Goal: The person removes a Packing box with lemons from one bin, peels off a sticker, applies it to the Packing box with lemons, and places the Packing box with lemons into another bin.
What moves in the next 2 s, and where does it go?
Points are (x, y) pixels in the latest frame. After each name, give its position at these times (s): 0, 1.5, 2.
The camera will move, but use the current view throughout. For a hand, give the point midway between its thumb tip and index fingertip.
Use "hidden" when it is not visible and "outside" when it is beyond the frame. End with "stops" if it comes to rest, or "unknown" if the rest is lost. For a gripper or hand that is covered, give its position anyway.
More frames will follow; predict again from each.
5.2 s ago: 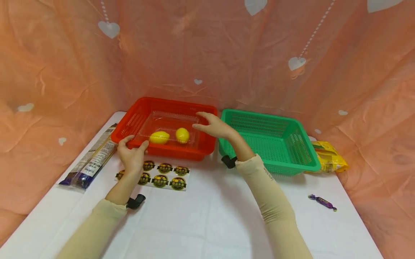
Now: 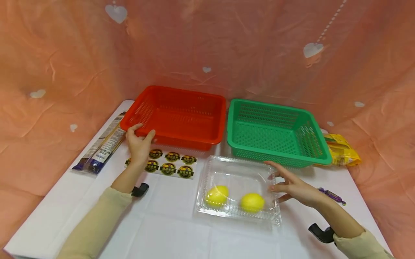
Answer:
white sheet of round stickers: (161, 163) (162, 164) (190, 130)
round black and yellow sticker: (155, 153) (156, 156) (182, 118)
left hand: (144, 127) (134, 154) (144, 132)
right hand: (265, 173) (280, 169) (274, 149)

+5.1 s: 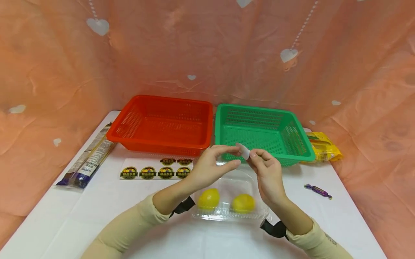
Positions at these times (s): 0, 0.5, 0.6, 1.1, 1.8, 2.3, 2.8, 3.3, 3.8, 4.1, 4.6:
round black and yellow sticker: (243, 151) (236, 163) (235, 167) (233, 179) (231, 181) stops
left hand: (237, 158) (228, 162) (227, 165) (226, 174) (225, 182) (224, 177) (227, 171) (226, 169) (226, 166) (227, 170) (223, 165)
right hand: (246, 154) (238, 165) (238, 168) (236, 181) (233, 185) (231, 179) (231, 171) (232, 169) (234, 166) (233, 172) (238, 167)

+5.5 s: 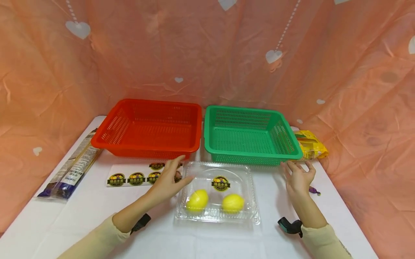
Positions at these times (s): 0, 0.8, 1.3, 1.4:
clear plastic box with two lemons: (217, 192) (218, 190) (259, 126) (263, 117)
round black and yellow sticker: (220, 183) (223, 182) (260, 114) (264, 108)
left hand: (187, 168) (189, 174) (223, 111) (229, 104)
right hand: (295, 160) (288, 156) stops

